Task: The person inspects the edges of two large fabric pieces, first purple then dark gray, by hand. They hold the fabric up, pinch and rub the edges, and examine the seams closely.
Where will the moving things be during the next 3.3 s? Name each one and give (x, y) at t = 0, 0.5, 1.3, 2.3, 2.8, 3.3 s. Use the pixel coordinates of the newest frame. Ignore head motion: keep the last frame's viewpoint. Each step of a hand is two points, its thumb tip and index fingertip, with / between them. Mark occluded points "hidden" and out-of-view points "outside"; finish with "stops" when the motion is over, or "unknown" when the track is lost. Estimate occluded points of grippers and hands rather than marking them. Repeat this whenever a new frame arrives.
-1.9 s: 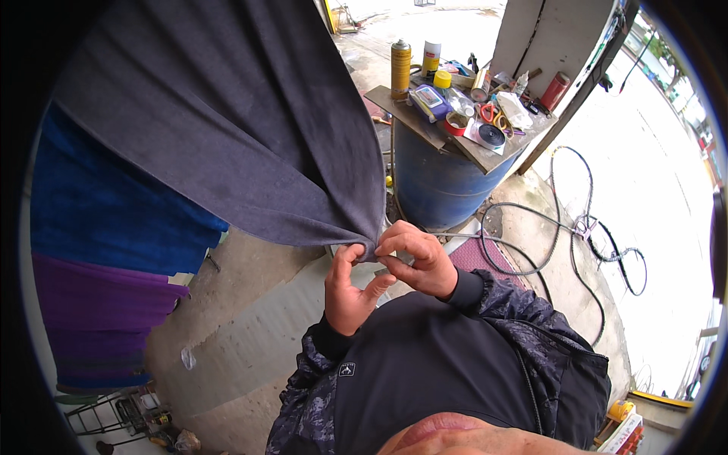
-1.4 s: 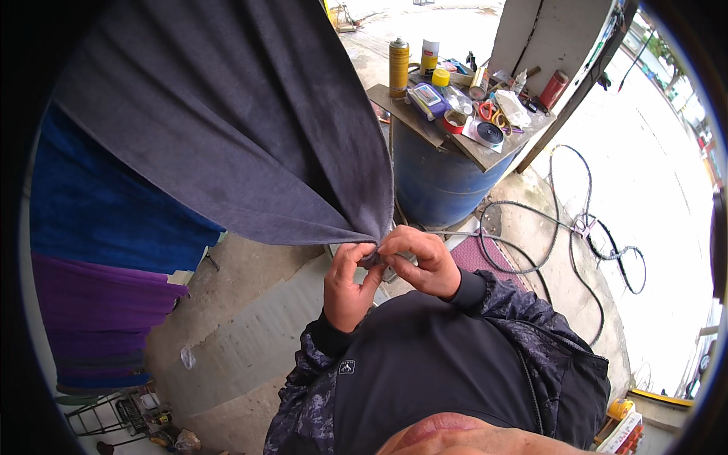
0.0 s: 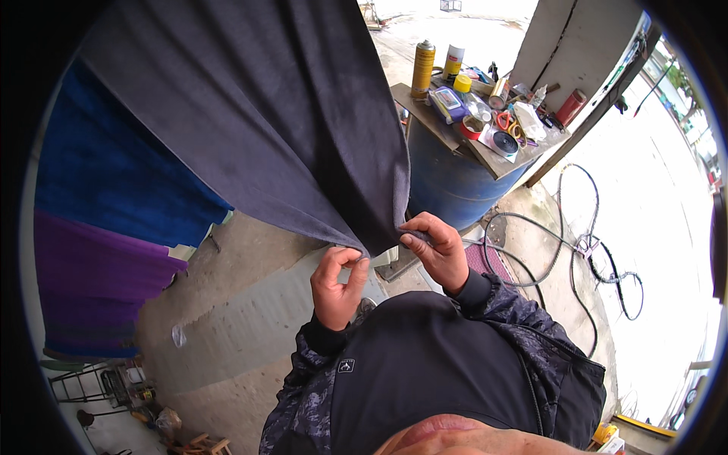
dark gray fabric: (271, 108) (265, 113) (276, 139) (286, 154) (288, 152) (291, 157)
left hand: (366, 259)/(358, 255) (371, 257)/(369, 250) (219, 427)/(232, 436) (174, 431)/(149, 435) unknown
right hand: (400, 241)/(402, 231) (377, 282)/(375, 248) (394, 269)/(385, 257) (390, 272)/(381, 262) (389, 276)/(380, 265) (390, 279)/(379, 268)

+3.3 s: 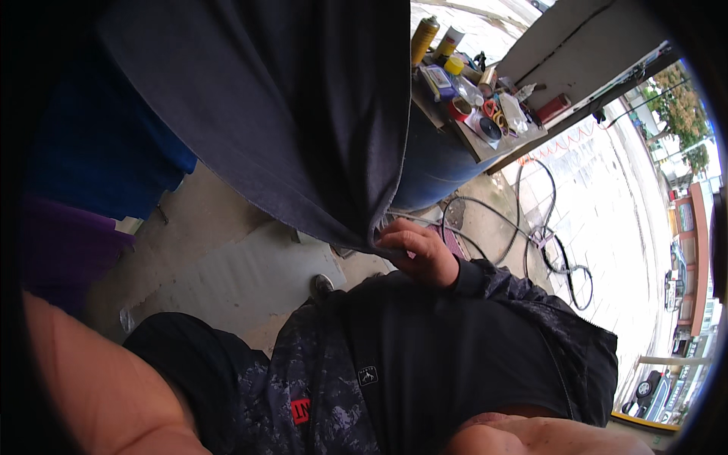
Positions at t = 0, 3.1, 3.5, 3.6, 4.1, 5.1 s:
dark gray fabric: (284, 105) (291, 76) (268, 37) (270, 21) (280, 38) (286, 82)
right hand: (386, 255)/(378, 243) (383, 262)/(376, 250) (385, 254)/(378, 240) (391, 242)/(389, 228) (406, 250)/(399, 238) (425, 271)/(423, 264)

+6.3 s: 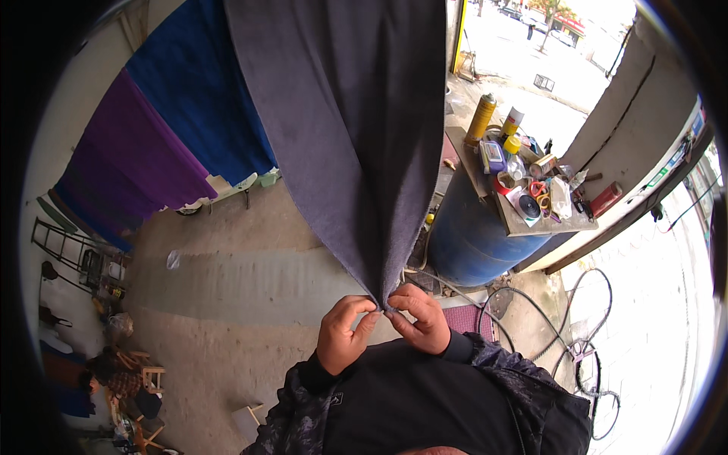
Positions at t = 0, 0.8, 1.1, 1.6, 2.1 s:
dark gray fabric: (347, 127) (349, 174) (347, 167) (348, 164) (345, 151)
left hand: (375, 312)/(369, 305) (365, 308)/(361, 302) (358, 302)/(356, 296) (365, 306)/(356, 292) (369, 308)/(354, 299)
right hand: (390, 312)/(390, 301) (378, 311)/(380, 304) (372, 305)/(373, 300) (373, 301)/(372, 296) (379, 307)/(370, 304)

